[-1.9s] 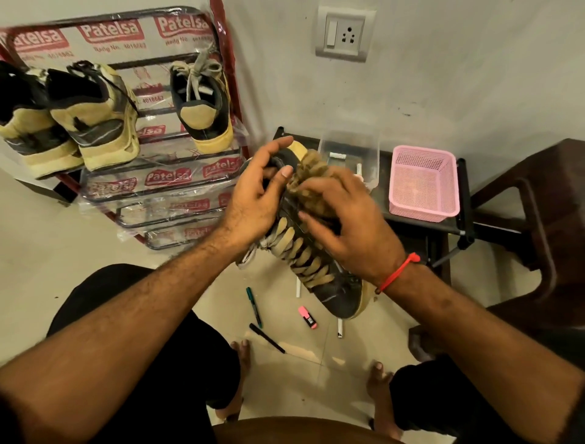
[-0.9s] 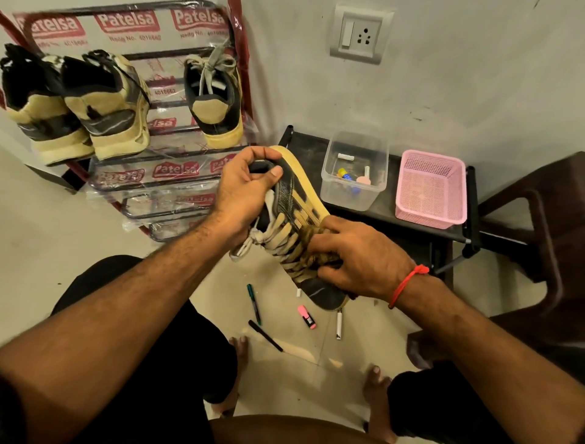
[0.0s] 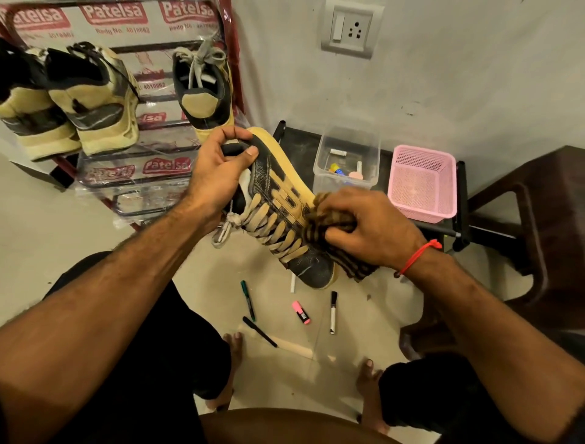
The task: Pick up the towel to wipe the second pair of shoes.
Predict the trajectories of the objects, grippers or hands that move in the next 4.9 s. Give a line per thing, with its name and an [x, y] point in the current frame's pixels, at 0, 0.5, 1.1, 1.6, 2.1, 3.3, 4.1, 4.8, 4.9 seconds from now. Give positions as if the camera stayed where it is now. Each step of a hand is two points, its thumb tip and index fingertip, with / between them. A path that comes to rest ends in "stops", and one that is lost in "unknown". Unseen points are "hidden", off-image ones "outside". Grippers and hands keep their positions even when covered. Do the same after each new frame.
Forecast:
black and tan lace-up sneaker: [276, 207] [279, 204] [268, 200] [279, 205] [282, 209] [276, 196] [315, 241] [320, 243] [294, 220]
brown striped towel: [335, 233] [331, 198] [331, 239] [310, 201] [315, 207] [362, 181] [307, 178] [318, 179] [318, 206]
left hand: [252, 152]/[250, 137] [287, 170]/[264, 133] [253, 159]/[232, 128] [276, 161]/[259, 134] [276, 164]/[260, 139] [258, 154]/[237, 133] [289, 164]/[294, 157] [289, 161]/[302, 161] [273, 151]/[286, 151]
right hand: [324, 224]/[316, 208] [328, 192]/[334, 163] [329, 261]/[319, 246] [311, 232]/[302, 214] [308, 236]/[301, 219] [349, 195]/[347, 174] [303, 199]/[295, 179] [313, 205]/[305, 188] [311, 223]/[304, 210]

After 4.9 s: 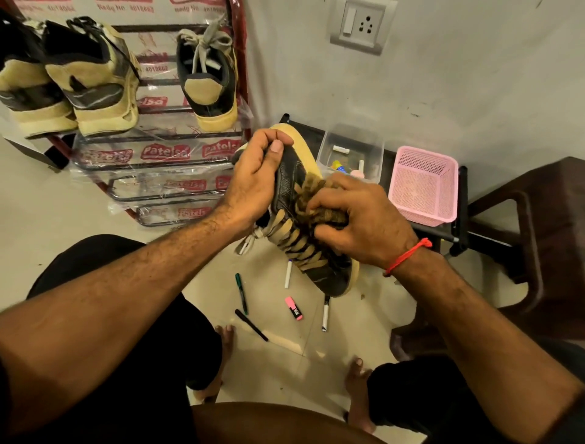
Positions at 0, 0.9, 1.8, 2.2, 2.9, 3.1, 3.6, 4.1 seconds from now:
black and tan lace-up sneaker: [294, 215] [306, 235] [300, 220] [274, 179] [312, 184] [301, 173] [296, 181] [299, 181]
brown striped towel: [320, 201] [312, 190] [325, 189] [329, 224] [394, 162] [372, 163] [347, 175] [355, 176]
left hand: [277, 142]/[290, 144] [289, 153]/[304, 159] [277, 146]/[288, 148] [214, 116]/[227, 116] [303, 182]/[293, 145] [287, 162]/[280, 138] [289, 165]/[284, 144] [297, 165]/[291, 143]
right hand: [312, 219]/[305, 205] [313, 204]/[308, 188] [317, 207]/[311, 191] [321, 235]/[314, 223] [382, 162]/[396, 139] [355, 183]/[361, 148] [343, 199]/[340, 174] [358, 188]/[358, 162]

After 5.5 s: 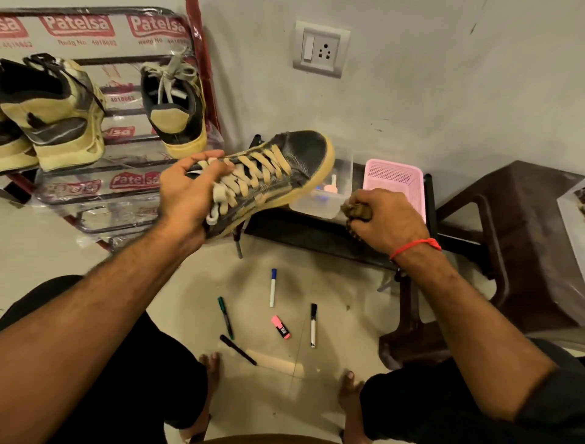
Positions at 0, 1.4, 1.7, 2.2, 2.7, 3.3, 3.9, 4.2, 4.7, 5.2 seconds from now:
black and tan lace-up sneaker: [258, 181] [277, 217] [289, 198] [284, 220] [293, 207] [283, 210] [278, 209] [277, 209] [283, 225] [292, 225]
brown striped towel: [356, 212] [296, 209] [319, 208] [310, 197] [276, 240] [289, 232] [304, 212] [274, 236] [326, 195] [357, 184]
left hand: [232, 167]/[224, 155] [269, 198]/[279, 207] [290, 193]/[277, 180] [277, 197]/[287, 167] [268, 186]/[279, 167] [257, 181]/[269, 163] [255, 176]/[269, 162] [260, 184]/[275, 172] [267, 186]/[281, 171] [272, 191]/[284, 173]
right hand: [349, 215]/[347, 201] [292, 217]/[292, 201] [313, 205]/[312, 192] [305, 200]/[308, 177] [266, 255]/[260, 230] [280, 245]/[277, 224] [295, 219]/[292, 199] [276, 238]/[273, 215] [320, 198]/[317, 178] [349, 187]/[349, 170]

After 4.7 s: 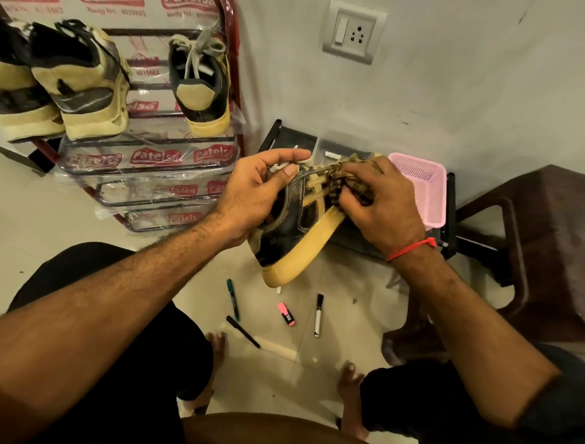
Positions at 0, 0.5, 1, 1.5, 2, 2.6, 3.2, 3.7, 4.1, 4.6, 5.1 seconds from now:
black and tan lace-up sneaker: [303, 211] [313, 211] [312, 208] [307, 214] [323, 212] [320, 212] [303, 207] [317, 197] [298, 211] [259, 219] [285, 223]
brown striped towel: [350, 183] [382, 175] [375, 176] [330, 188] [380, 171] [382, 172] [371, 186] [366, 181] [335, 196] [296, 228] [315, 200]
left hand: [291, 170]/[306, 155] [295, 176]/[309, 157] [293, 174]/[301, 155] [303, 180]/[300, 138] [311, 191]/[312, 149] [308, 186]/[309, 141] [282, 166]/[267, 121] [322, 208]/[300, 119] [301, 189]/[275, 115] [267, 183]/[233, 148] [287, 203]/[265, 146]
right hand: [344, 187]/[342, 165] [373, 178]/[375, 160] [368, 178]/[368, 159] [336, 185]/[331, 164] [374, 169]/[373, 153] [373, 180]/[372, 163] [371, 173]/[374, 159] [369, 166]/[371, 153] [329, 191]/[326, 166] [291, 236]/[280, 204] [317, 208]/[313, 188]

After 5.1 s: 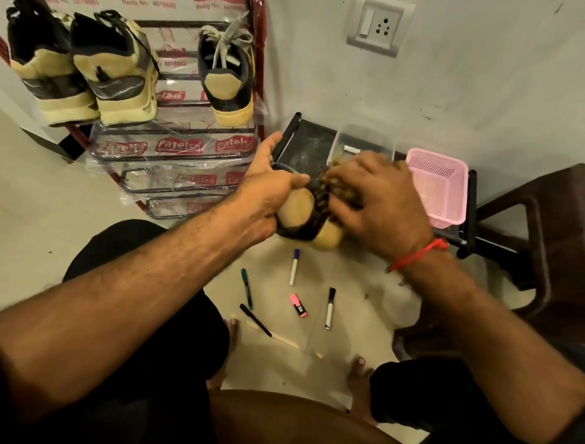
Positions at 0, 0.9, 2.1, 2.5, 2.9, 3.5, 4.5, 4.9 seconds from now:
black and tan lace-up sneaker: [306, 211] [298, 226] [315, 215] [312, 179] [317, 209] [313, 200] [320, 217] [318, 230]
brown striped towel: [338, 188] [334, 221] [355, 168] [318, 210] [349, 168] [356, 194] [353, 182] [336, 191]
left hand: [310, 190]/[290, 135] [313, 193]/[313, 141] [309, 143]/[318, 134] [290, 141]/[301, 133] [319, 144]/[322, 115] [314, 145]/[316, 127] [296, 138]/[309, 129] [294, 147]/[306, 141]
right hand: [340, 195]/[336, 176] [330, 215]/[319, 200] [348, 174]/[361, 128] [308, 215]/[310, 189] [348, 167]/[350, 143] [353, 179]/[348, 170] [352, 171]/[349, 156] [324, 194]/[324, 171]

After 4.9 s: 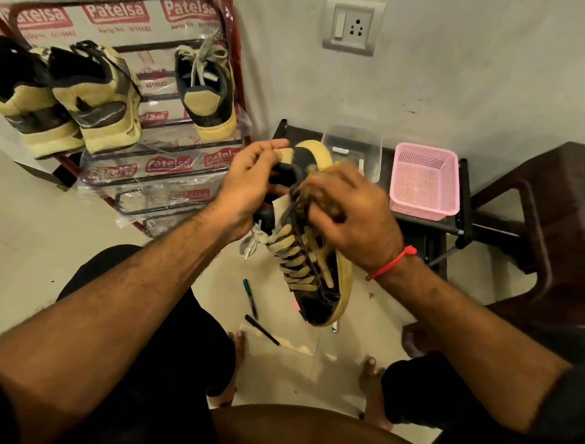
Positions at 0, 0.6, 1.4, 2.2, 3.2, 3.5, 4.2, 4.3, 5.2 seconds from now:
black and tan lace-up sneaker: [309, 236] [312, 239] [299, 209] [298, 216] [262, 191] [262, 200] [274, 206] [278, 202] [248, 161]
brown striped towel: [320, 197] [319, 195] [307, 206] [317, 197] [333, 226] [322, 215] [313, 224] [319, 219] [347, 234]
left hand: [276, 156]/[288, 149] [283, 159]/[293, 150] [251, 141]/[262, 131] [240, 148]/[255, 139] [205, 126]/[204, 127] [200, 154]/[209, 158] [221, 162]/[224, 161] [220, 162]/[223, 161] [173, 108]/[173, 107]
right hand: [308, 200]/[307, 178] [309, 199]/[310, 177] [308, 200]/[304, 181] [311, 196]/[306, 181] [313, 203]/[317, 197] [307, 226]/[304, 201] [303, 233]/[299, 215] [307, 227]/[304, 209] [326, 197]/[326, 195]

